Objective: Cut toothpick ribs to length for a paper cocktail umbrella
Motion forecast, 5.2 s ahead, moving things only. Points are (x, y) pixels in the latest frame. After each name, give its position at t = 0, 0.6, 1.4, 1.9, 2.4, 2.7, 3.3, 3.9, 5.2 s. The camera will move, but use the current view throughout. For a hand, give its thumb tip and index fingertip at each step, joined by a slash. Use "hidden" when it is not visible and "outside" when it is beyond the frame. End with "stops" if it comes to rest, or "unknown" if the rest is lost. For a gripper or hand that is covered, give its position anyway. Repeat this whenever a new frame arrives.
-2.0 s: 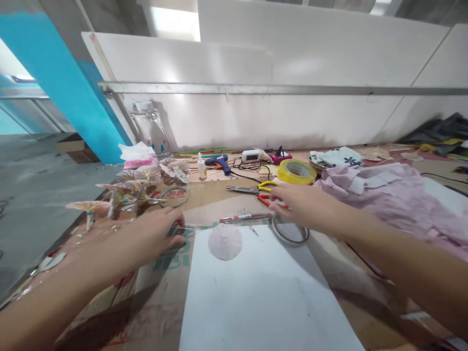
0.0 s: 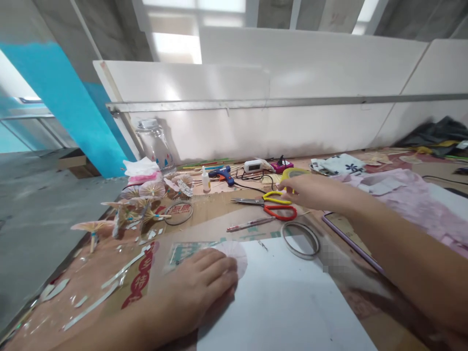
clear plastic toothpick packet: hidden hidden (252, 169) (232, 223) (233, 226) (231, 231) (230, 240) (226, 240) (233, 229)
thin tape roll: (178, 213) (178, 213) (178, 213) (178, 213) (178, 213) (178, 213) (178, 213) hidden (241, 252)
pale pink paper circle: (230, 260) (229, 259) (229, 258) (216, 237) (216, 237) (214, 242) (215, 231) stops
left hand: (231, 288)/(237, 283) (231, 293)/(245, 285) (224, 243)/(219, 247) (216, 214)/(216, 206) (207, 221)/(209, 218) (205, 247)/(198, 234) (200, 241)/(192, 239) (205, 214)/(203, 214) (244, 271)/(236, 253)
right hand: (284, 193)/(281, 193) (263, 165)/(266, 159) (270, 176)/(271, 178) (257, 229)/(258, 231) (258, 234)/(259, 237) (255, 240)/(255, 244) (255, 243)/(255, 249) (253, 243)/(253, 249) (265, 230)/(263, 234)

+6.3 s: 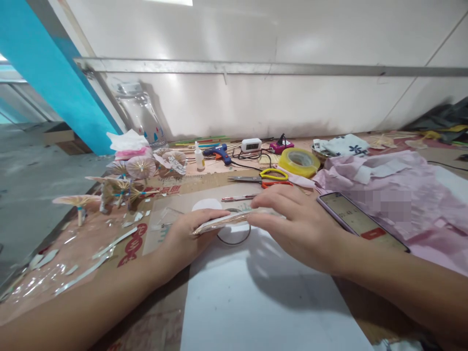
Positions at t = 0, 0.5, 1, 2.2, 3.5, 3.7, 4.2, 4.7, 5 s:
clear plastic toothpick packet: (228, 220) (227, 229) (229, 227) (227, 217) (222, 198) (223, 197) (225, 201) (228, 212) (229, 214)
small bunch of toothpicks: hidden hidden hidden hidden (255, 215) (256, 216) (260, 206) (272, 206) (276, 210)
left hand: (220, 225)/(229, 218) (221, 230)/(236, 219) (221, 230)/(238, 218) (226, 222)/(230, 232) (222, 207)/(218, 211) (221, 208)/(218, 213) (221, 212)/(219, 219) (223, 220)/(230, 225) (223, 221)/(233, 215)
right hand: (259, 217)/(248, 222) (242, 227)/(245, 224) (243, 226)/(242, 224) (248, 207)/(248, 211) (249, 203)/(249, 213) (250, 205)/(250, 214) (257, 192)/(260, 204) (258, 204)/(254, 209) (263, 206)/(250, 208)

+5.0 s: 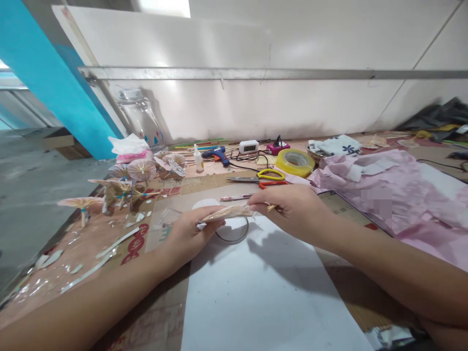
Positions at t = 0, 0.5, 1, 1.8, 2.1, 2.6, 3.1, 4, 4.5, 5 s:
clear plastic toothpick packet: (227, 213) (231, 219) (229, 227) (227, 215) (224, 206) (222, 198) (220, 202) stops
small bunch of toothpicks: (271, 208) (258, 226) (255, 238) (260, 219) (269, 197) (274, 190) (279, 190) (267, 193) (266, 198) (266, 201)
left hand: (221, 219)/(231, 214) (219, 228)/(234, 222) (220, 233)/(237, 224) (224, 222)/(234, 216) (222, 213)/(226, 219) (220, 209)/(222, 218) (221, 211)/(222, 220) stops
right hand: (259, 204)/(247, 207) (260, 212)/(243, 219) (249, 224)/(240, 229) (255, 212)/(250, 215) (254, 199)/(255, 203) (253, 189)/(262, 200) (253, 193)/(269, 199) (245, 195)/(244, 196) (250, 202)/(240, 203) (251, 201)/(243, 211)

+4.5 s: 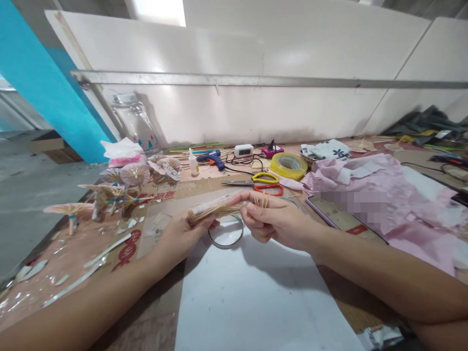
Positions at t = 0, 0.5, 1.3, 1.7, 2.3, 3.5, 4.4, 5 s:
clear plastic toothpick packet: (215, 208) (215, 210) (221, 222) (220, 221) (219, 219) (224, 229) (215, 208) (201, 192)
small bunch of toothpicks: (259, 202) (259, 205) (265, 225) (262, 232) (264, 238) (254, 244) (253, 194) (233, 217)
left hand: (216, 217)/(217, 225) (216, 217)/(218, 225) (218, 226)/(229, 219) (218, 226)/(228, 217) (217, 226)/(228, 220) (215, 233)/(230, 225) (215, 215)/(218, 220) (209, 201)/(207, 203)
right hand: (243, 206)/(234, 207) (244, 205)/(236, 215) (250, 212)/(243, 218) (252, 214)/(246, 222) (248, 217)/(241, 221) (243, 225)/(238, 228) (259, 191)/(256, 198) (235, 216)/(235, 217)

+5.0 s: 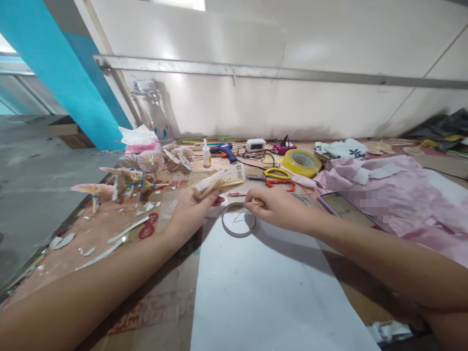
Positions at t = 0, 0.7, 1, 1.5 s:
clear plastic toothpick packet: (219, 181) (220, 182) (225, 197) (283, 128)
small bunch of toothpicks: (249, 208) (235, 221) stops
left hand: (227, 190)/(223, 193) (222, 191)/(223, 195) (228, 201)/(234, 197) (226, 198)/(225, 187)
right hand: (250, 207)/(249, 208) (237, 211)/(231, 210) (239, 188)/(235, 181) (286, 133)/(288, 132)

